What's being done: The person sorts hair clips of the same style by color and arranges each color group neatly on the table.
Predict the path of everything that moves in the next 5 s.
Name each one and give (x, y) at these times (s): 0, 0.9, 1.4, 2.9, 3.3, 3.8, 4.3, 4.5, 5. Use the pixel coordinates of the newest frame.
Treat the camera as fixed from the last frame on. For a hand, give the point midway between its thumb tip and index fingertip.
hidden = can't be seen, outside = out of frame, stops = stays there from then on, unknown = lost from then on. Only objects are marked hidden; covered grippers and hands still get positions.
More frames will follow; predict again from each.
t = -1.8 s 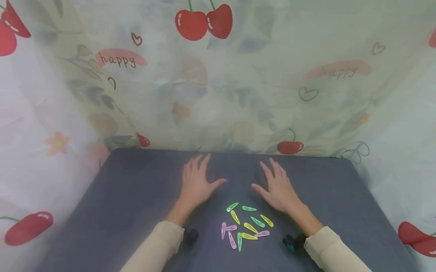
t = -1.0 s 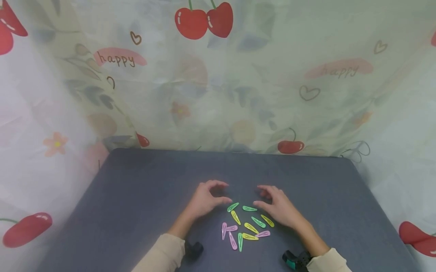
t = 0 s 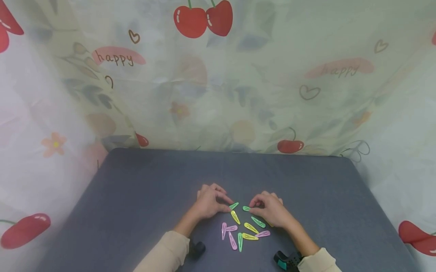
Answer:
green hair clip: (248, 209) (252, 203) (262, 183) (280, 164) stops
green hair clip: (233, 206) (233, 207) (234, 206) (233, 206) (234, 206) (228, 191) (225, 196) stops
left hand: (231, 204) (231, 205) (231, 205) (231, 205) (231, 205) (225, 191) stops
right hand: (249, 206) (249, 199) (260, 181) (277, 162) stops

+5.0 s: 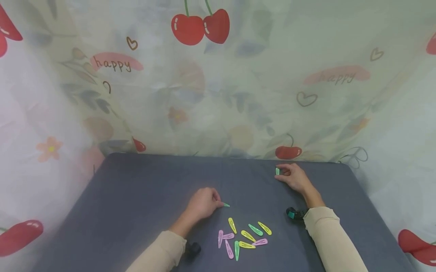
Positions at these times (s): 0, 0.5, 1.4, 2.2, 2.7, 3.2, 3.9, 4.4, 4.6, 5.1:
green hair clip: (225, 205) (225, 192) (238, 174) (257, 172) (265, 172) stops
left hand: (221, 200) (225, 187) (241, 168) (257, 165) (264, 166) (264, 166) (261, 164) (265, 170) (265, 173) (258, 191)

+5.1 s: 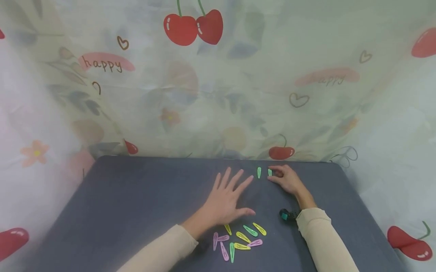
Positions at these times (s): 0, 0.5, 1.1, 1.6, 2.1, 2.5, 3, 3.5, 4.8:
green hair clip: (251, 230) (251, 230) (251, 230) (251, 231) (252, 229) (253, 214) (249, 197) (245, 184) (249, 172)
left hand: (252, 191) (251, 205) (248, 222) (249, 226) (248, 227) (249, 212) (252, 196) (247, 180) (250, 167)

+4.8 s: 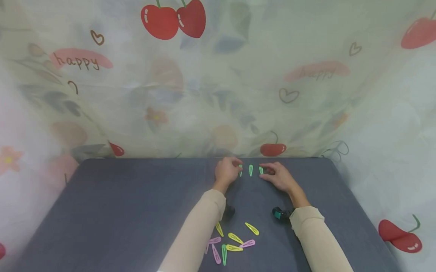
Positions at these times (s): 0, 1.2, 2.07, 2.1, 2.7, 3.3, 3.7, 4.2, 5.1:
left hand: (242, 165) (242, 165) (247, 175) (247, 176) (239, 194) (231, 214) (230, 226) (228, 236) (225, 250)

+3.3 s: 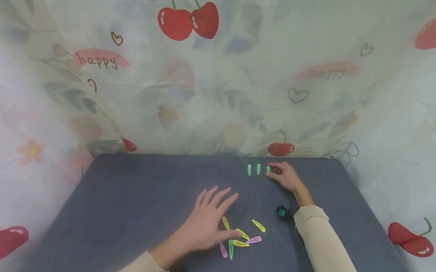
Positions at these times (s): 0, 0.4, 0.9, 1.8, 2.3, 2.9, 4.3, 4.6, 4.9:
green hair clip: (231, 249) (231, 249) (231, 249) (232, 250) (228, 240) (226, 234) hidden hidden (226, 214)
left hand: (239, 210) (237, 222) (235, 231) (232, 245) (232, 239) (231, 238) (236, 225) (235, 219) (230, 206)

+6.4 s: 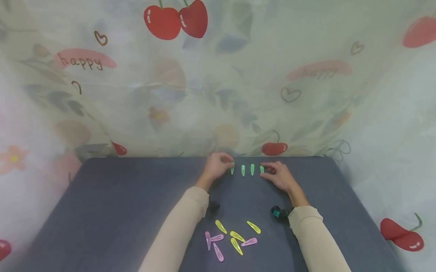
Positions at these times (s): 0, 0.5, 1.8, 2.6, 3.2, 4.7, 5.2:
left hand: (233, 162) (233, 164) (231, 159) (223, 158) unknown
right hand: (259, 168) (260, 169) (262, 165) (259, 171) (250, 192) (249, 223) (250, 224)

